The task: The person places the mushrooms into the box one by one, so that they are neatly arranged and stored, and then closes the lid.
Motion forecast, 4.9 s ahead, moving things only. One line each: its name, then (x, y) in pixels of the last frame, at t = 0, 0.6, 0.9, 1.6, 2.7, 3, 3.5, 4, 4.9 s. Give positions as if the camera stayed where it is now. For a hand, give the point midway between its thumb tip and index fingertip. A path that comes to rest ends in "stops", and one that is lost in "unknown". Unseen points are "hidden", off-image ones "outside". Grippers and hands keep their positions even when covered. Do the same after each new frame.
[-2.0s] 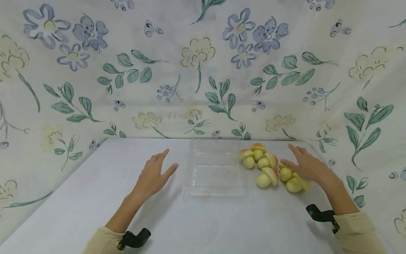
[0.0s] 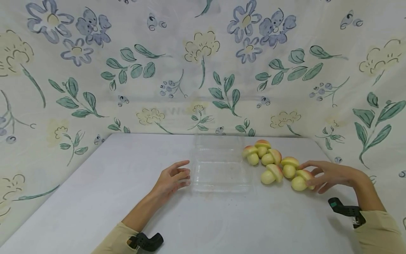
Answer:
yellow toy mushroom with red cap: (302, 181) (302, 179) (301, 174) (295, 168) (287, 162) (287, 161) (273, 155) (252, 150) (222, 156)
right hand: (291, 175) (290, 173) (288, 169) (282, 163) (276, 158) (275, 157) (262, 151) (239, 147) (209, 153)

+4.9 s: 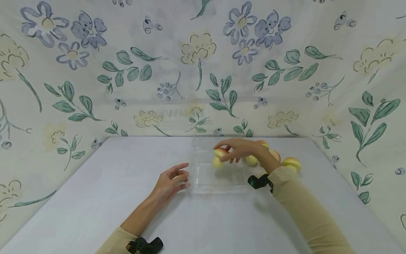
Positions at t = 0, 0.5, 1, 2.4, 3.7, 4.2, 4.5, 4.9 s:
yellow toy mushroom with red cap: (220, 157) (207, 162) (202, 167) stops
right hand: (207, 154) (195, 159) (191, 162) (199, 159) (257, 153) (271, 154) (277, 155) (281, 159)

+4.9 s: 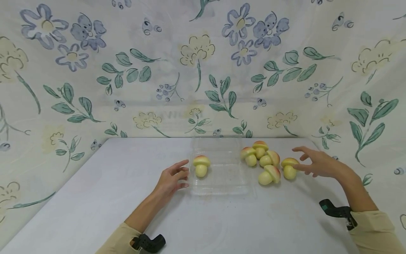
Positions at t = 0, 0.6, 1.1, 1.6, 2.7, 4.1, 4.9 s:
yellow toy mushroom with red cap: (290, 169) (289, 169) (289, 168) (288, 167) (290, 162) (277, 160) (251, 153)
right hand: (281, 159) (276, 166) (274, 166) (273, 167) (275, 163) (264, 160) (239, 153)

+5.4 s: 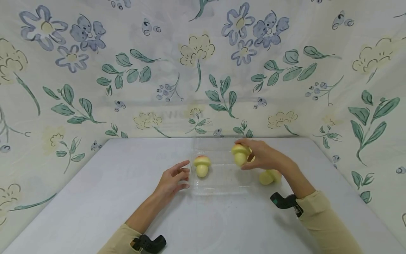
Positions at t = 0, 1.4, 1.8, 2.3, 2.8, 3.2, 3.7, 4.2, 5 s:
yellow toy mushroom with red cap: (240, 155) (219, 163) stops
right hand: (228, 156) (207, 162) (206, 164) (208, 163) (217, 159) (232, 161) (246, 166) (252, 166) (256, 174)

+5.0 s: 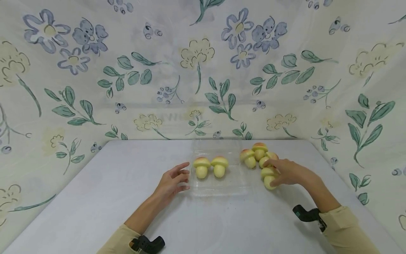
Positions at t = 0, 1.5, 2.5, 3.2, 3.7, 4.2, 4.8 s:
yellow toy mushroom with red cap: (270, 179) (268, 178) (268, 169) (258, 162) (246, 161) (237, 163) (234, 167)
right hand: (255, 175) (254, 178) (254, 168) (245, 162) (232, 162) (224, 163) (223, 164)

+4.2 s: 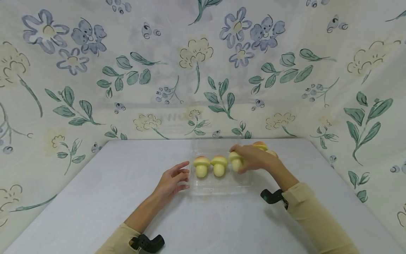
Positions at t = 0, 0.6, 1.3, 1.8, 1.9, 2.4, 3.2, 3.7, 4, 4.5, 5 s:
right hand: (223, 162) (223, 163) (226, 155) (245, 152) (246, 152) (255, 152) (261, 155) (260, 157) (260, 158) (260, 158) (260, 155)

